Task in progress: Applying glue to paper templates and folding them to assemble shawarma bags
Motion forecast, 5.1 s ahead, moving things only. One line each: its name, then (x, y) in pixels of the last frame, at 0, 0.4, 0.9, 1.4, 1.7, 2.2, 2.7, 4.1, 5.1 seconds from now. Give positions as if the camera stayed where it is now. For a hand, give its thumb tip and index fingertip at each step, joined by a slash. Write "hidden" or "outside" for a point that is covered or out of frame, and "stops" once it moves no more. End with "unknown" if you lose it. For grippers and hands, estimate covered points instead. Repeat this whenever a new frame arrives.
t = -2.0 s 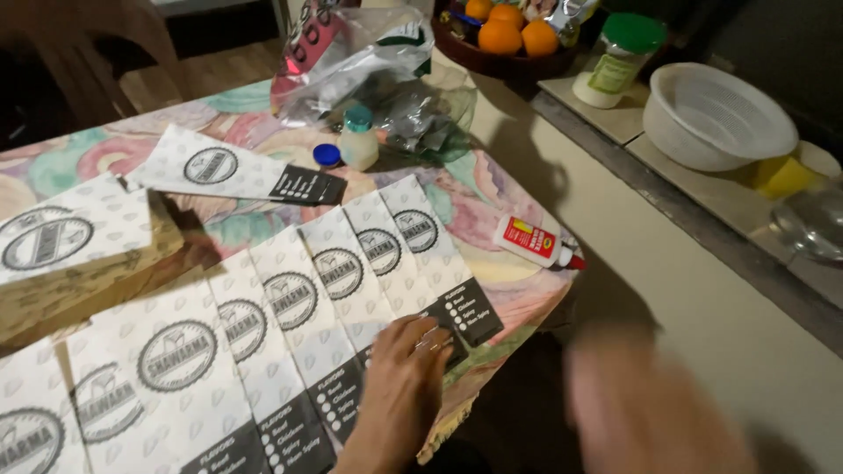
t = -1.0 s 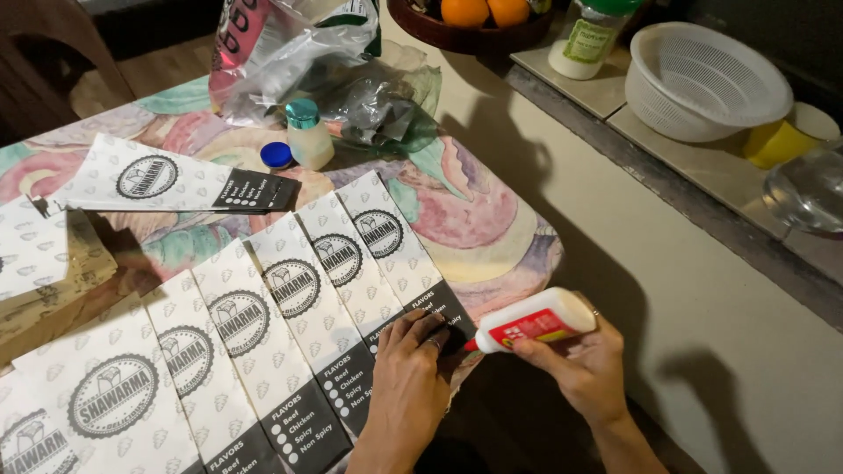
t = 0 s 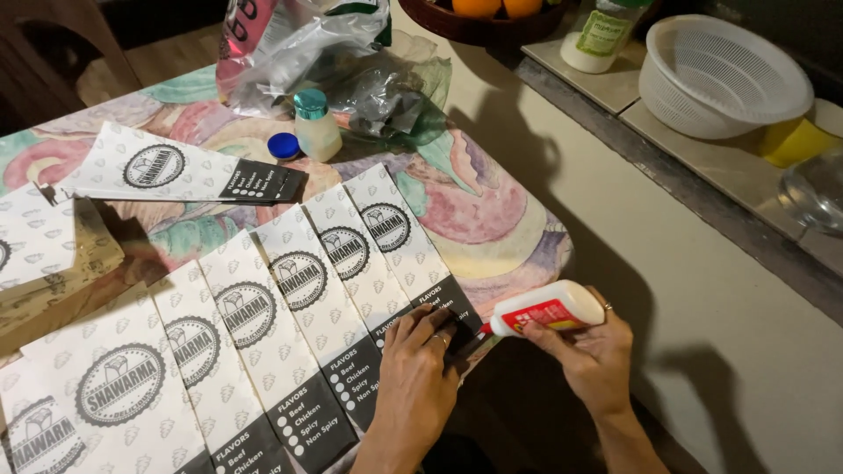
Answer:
white glue bottle: (543, 312) (542, 314) (518, 329) (518, 327) (567, 307) (504, 338) (495, 344) (505, 340) (444, 383)
left hand: (461, 358)/(453, 321) (463, 345)/(454, 324) (465, 359)/(452, 326) (481, 357)/(451, 323) (425, 355)/(454, 325) (413, 385)/(414, 364) (411, 401)/(415, 360) (393, 382)/(415, 361) (376, 435)/(378, 389)
right hand: (525, 329)/(546, 304) (526, 330)/(547, 304) (503, 345)/(523, 324) (505, 342)/(523, 320) (553, 320)/(565, 314) (491, 358)/(510, 333) (481, 366)/(498, 340) (491, 359)/(507, 337) (433, 407)/(451, 362)

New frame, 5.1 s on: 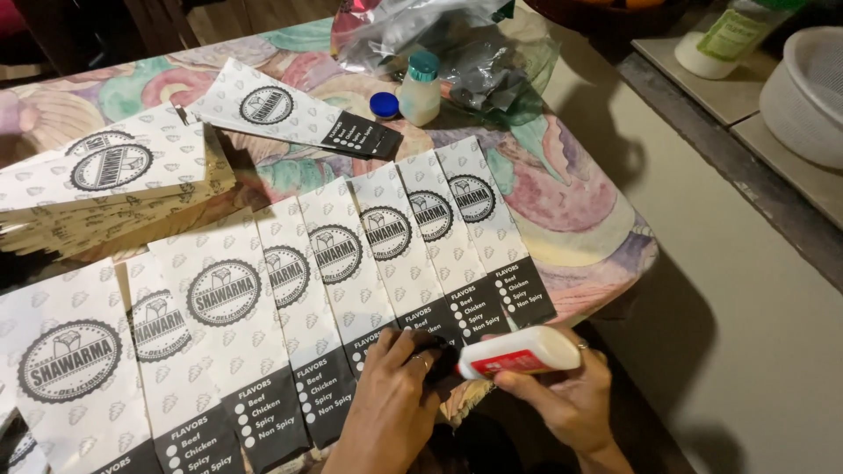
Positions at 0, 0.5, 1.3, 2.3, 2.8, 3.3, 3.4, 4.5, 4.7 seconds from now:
white glue bottle: (516, 355) (554, 346) (573, 346) (479, 369) (442, 383) (497, 365) (457, 376) (385, 409) (408, 396)
left hand: (432, 393)/(440, 351) (438, 372)/(440, 349) (435, 374)/(441, 357) (399, 407)/(390, 383) (366, 402)/(387, 378) (345, 405)/(350, 390) (339, 417)/(336, 412) (310, 431)/(332, 408) (321, 428)/(335, 410)
right hand: (497, 377)/(521, 339) (533, 363)/(555, 334) (558, 360)/(569, 336) (465, 391)/(487, 352) (426, 407)/(442, 369) (485, 384)/(505, 354) (440, 401)/(454, 375) (367, 438)/(381, 395) (396, 421)/(420, 383)

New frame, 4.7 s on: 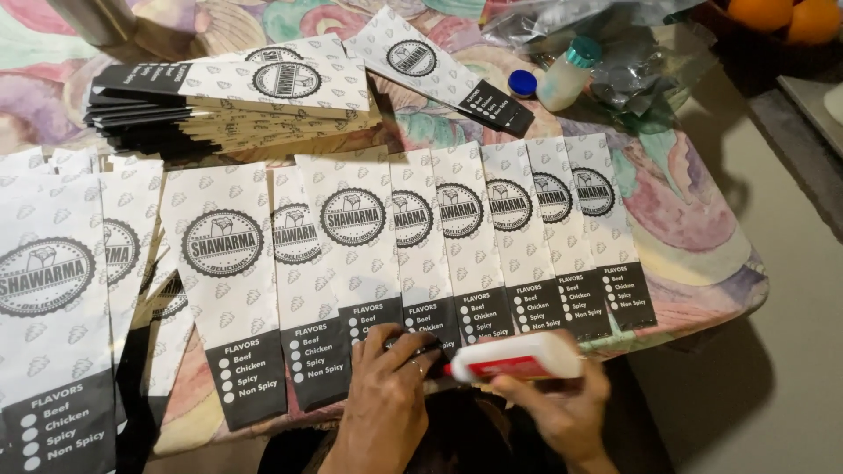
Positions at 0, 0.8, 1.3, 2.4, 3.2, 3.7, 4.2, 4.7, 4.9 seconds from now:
white glue bottle: (511, 359) (465, 362) (432, 365) (459, 369) (498, 353) (404, 366) (395, 368) (370, 384) (370, 385)
left hand: (420, 367)/(436, 354) (389, 386)/(385, 365) (385, 394)/(382, 363) (375, 374)/(379, 361) (358, 390)/(383, 365) (329, 400)/(323, 373) (327, 407)/(321, 373) (299, 394)/(316, 375) (287, 404)/(316, 376)
right hand: (496, 379)/(524, 351) (449, 387)/(471, 345) (419, 392)/(437, 348) (438, 391)/(461, 352) (491, 367)/(508, 346) (394, 395)/(416, 354) (388, 394)/(413, 348) (364, 410)/(381, 368) (363, 412)/(381, 365)

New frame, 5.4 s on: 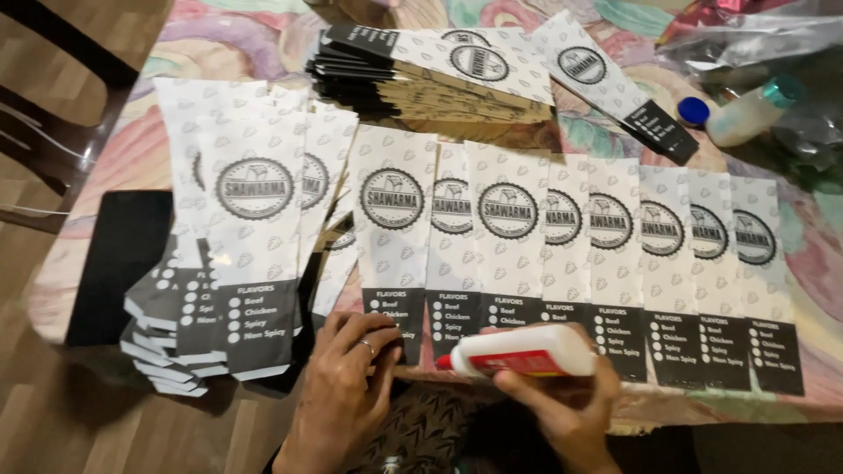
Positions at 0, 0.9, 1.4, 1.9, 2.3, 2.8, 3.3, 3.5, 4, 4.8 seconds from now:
white glue bottle: (520, 353) (496, 352) (475, 351) (735, 363) (818, 350) outside stops
shawarma paper bag: (761, 280) (761, 280) (761, 280) (761, 280) (761, 280) (813, 291) (820, 289) (817, 286) (809, 287) (786, 284)
left hand: (398, 346)/(398, 331) (391, 355)/(393, 330) (359, 356)/(391, 330) (396, 351)/(408, 340) (711, 410)/(720, 393) (750, 392)/(759, 369) (756, 383)/(748, 386) (748, 376)/(744, 380) (724, 374)/(735, 364) (711, 377)/(733, 358)
right hand: (502, 378)/(531, 343) (479, 375)/(518, 331) (461, 373)/(495, 334) (755, 367)/(770, 339) (827, 346)/(842, 333) (780, 401)/(798, 383) (803, 392)/(807, 384) (809, 381)/(809, 386) (798, 371)/(823, 374) (784, 374)/(813, 367)

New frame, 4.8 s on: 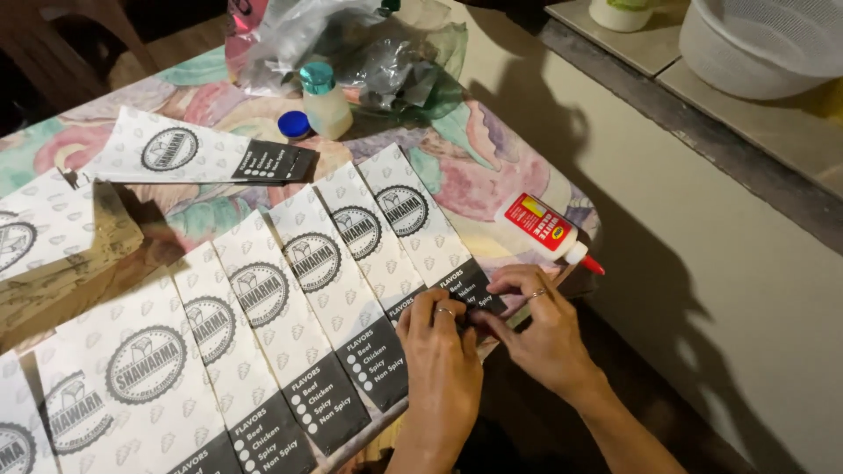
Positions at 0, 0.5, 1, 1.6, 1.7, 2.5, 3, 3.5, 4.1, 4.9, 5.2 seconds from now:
shawarma paper bag: (428, 240) (430, 235) (441, 218) stops
shawarma paper bag: (382, 265) (382, 265) (387, 267) (393, 265) (393, 263) (392, 266) (390, 269) (401, 248) stops
left hand: (466, 333)/(464, 309) (460, 356)/(454, 339) (439, 371)/(430, 353) (437, 358)/(434, 364) (436, 358)/(430, 363) (439, 355)/(424, 347) (422, 371)/(425, 348) (388, 419)/(372, 399) (411, 405)/(397, 398) (396, 390)/(382, 379) (399, 385)/(382, 371)
right hand: (489, 303)/(493, 289) (496, 313)/(472, 295) (461, 354)/(450, 337) (459, 339)/(465, 339) (456, 336)/(469, 340) (455, 326)/(455, 325) (457, 329)/(449, 318) (487, 326)/(437, 306) (433, 384)/(428, 376) (410, 367)/(418, 350) (416, 359)/(416, 351)

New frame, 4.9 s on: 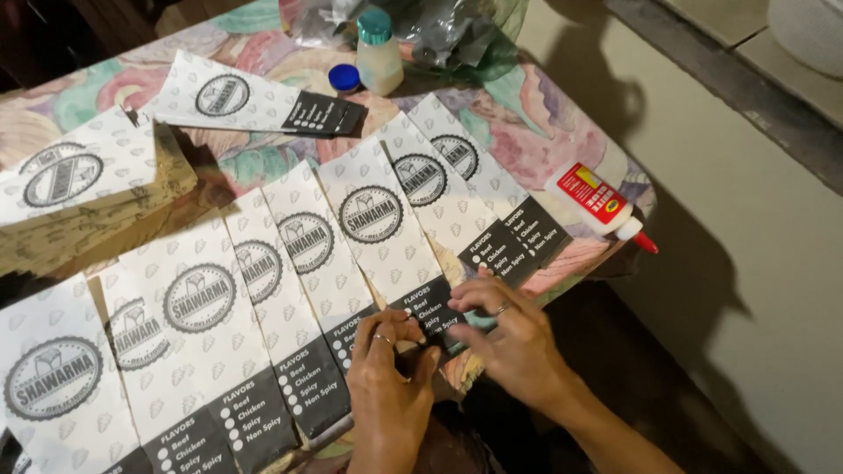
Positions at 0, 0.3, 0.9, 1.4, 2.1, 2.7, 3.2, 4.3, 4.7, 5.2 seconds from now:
shawarma paper bag: (394, 252) (393, 254) (393, 255) (413, 231) stops
left hand: (429, 351)/(417, 339) (433, 346)/(417, 331) (425, 355)/(428, 340) (379, 404)/(367, 384) (396, 399)/(382, 387) (386, 378)/(371, 384) (393, 374)/(373, 365) (325, 443)/(308, 429) (326, 443)/(313, 439) (320, 419)/(302, 413)
right hand: (447, 329)/(457, 313) (454, 322)/(456, 313) (459, 329)/(447, 310) (467, 325)/(448, 301) (435, 372)/(416, 370) (407, 361)/(414, 363) (405, 357)/(401, 349) (356, 421)/(338, 405) (354, 417)/(347, 411) (340, 413)/(341, 391)

